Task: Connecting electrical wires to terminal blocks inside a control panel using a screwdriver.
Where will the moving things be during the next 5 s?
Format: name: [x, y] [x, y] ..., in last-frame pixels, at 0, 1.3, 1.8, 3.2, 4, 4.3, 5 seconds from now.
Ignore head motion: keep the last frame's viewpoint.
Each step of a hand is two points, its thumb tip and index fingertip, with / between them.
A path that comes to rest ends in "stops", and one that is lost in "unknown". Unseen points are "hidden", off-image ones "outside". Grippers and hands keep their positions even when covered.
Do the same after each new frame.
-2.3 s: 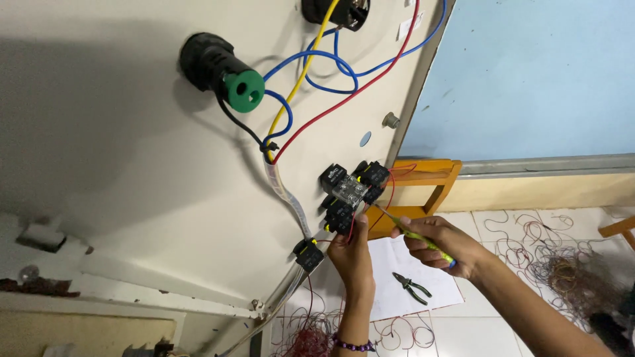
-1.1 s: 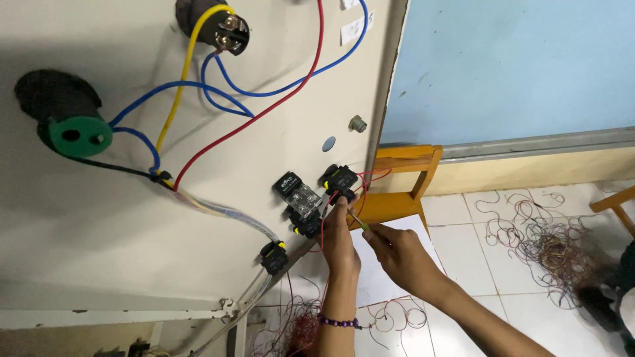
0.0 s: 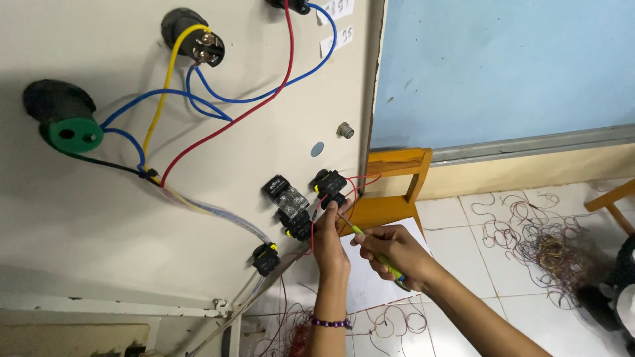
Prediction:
left hand: [338, 201]/[349, 196] [334, 270]/[340, 258] outside/[330, 341] outside outside outside outside
right hand: [360, 237]/[357, 248] [358, 240]/[355, 257] [357, 252]/[358, 268] outside outside outside outside

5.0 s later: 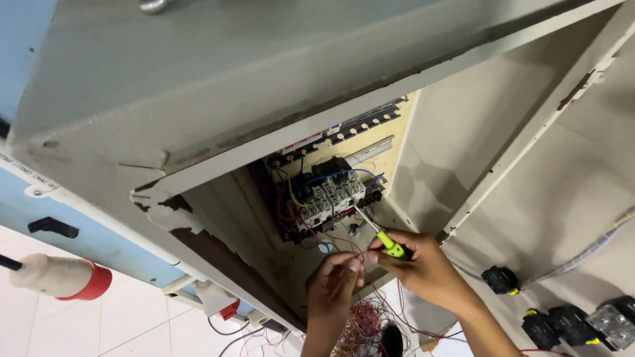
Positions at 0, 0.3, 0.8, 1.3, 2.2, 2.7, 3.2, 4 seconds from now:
left hand: [359, 265]/[362, 265] [371, 281]/[378, 274] [355, 236]/[361, 233] [366, 252]/[372, 262] [359, 260]/[370, 263] [368, 263]/[369, 269] [353, 256]/[362, 258] [359, 256]/[360, 248]
right hand: [369, 262]/[368, 258] [390, 266]/[386, 264] [379, 241]/[379, 243] [381, 255]/[379, 251] [380, 255]/[375, 255] [379, 262]/[377, 264] [376, 260]/[375, 262] [368, 266]/[360, 259]

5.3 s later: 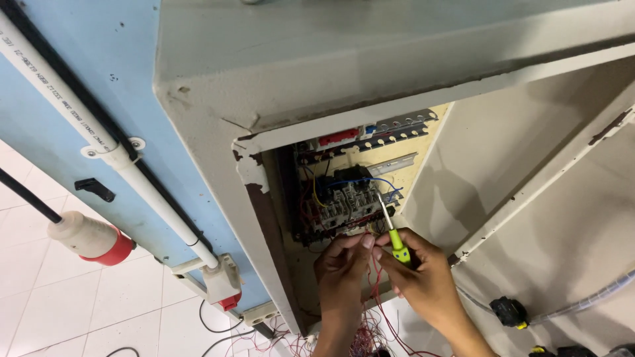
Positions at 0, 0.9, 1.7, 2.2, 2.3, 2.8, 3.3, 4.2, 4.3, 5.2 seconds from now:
left hand: [370, 238]/[370, 239] [369, 236]/[367, 233] [356, 240]/[358, 231] [332, 190]/[337, 183] [333, 186]/[340, 178] [334, 182]/[338, 178] [327, 186]/[335, 175] [332, 185]/[336, 180] [331, 186]/[335, 179] [328, 190]/[335, 179]
right hand: [374, 253]/[374, 251] [374, 253]/[379, 248] [377, 252]/[375, 251] [384, 254]/[383, 229] [382, 253]/[381, 229] [383, 253]/[384, 234] [391, 252]/[388, 235] [391, 252]/[389, 235] [387, 253]/[386, 236] [368, 245]/[361, 229]

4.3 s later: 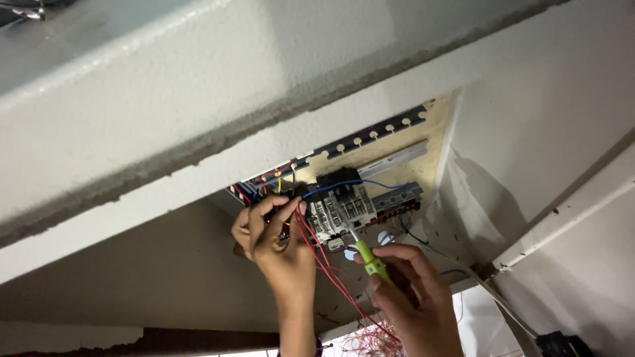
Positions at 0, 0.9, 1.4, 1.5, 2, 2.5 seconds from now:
left hand: [298, 206]/[300, 199] [296, 210]/[301, 198] [303, 225]/[305, 221] [314, 244]/[311, 238] [349, 317]/[339, 312] outside/[365, 355]
right hand: [371, 285]/[372, 262] [344, 277]/[335, 257] [359, 278]/[352, 247] [356, 284]/[351, 262] [348, 334]/[352, 310] outside

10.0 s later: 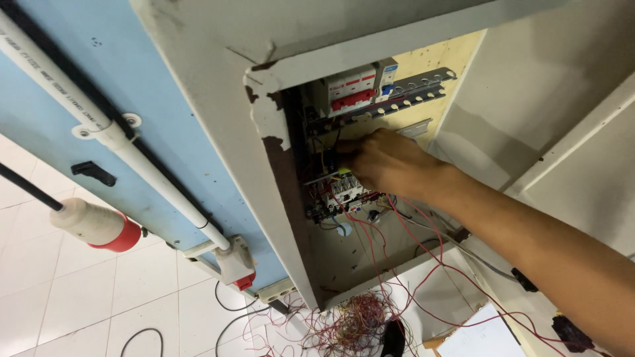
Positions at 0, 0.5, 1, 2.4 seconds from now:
right hand: [355, 170]/[365, 177] [351, 171]/[351, 171] [369, 168]/[340, 170] [439, 266]/[433, 261]

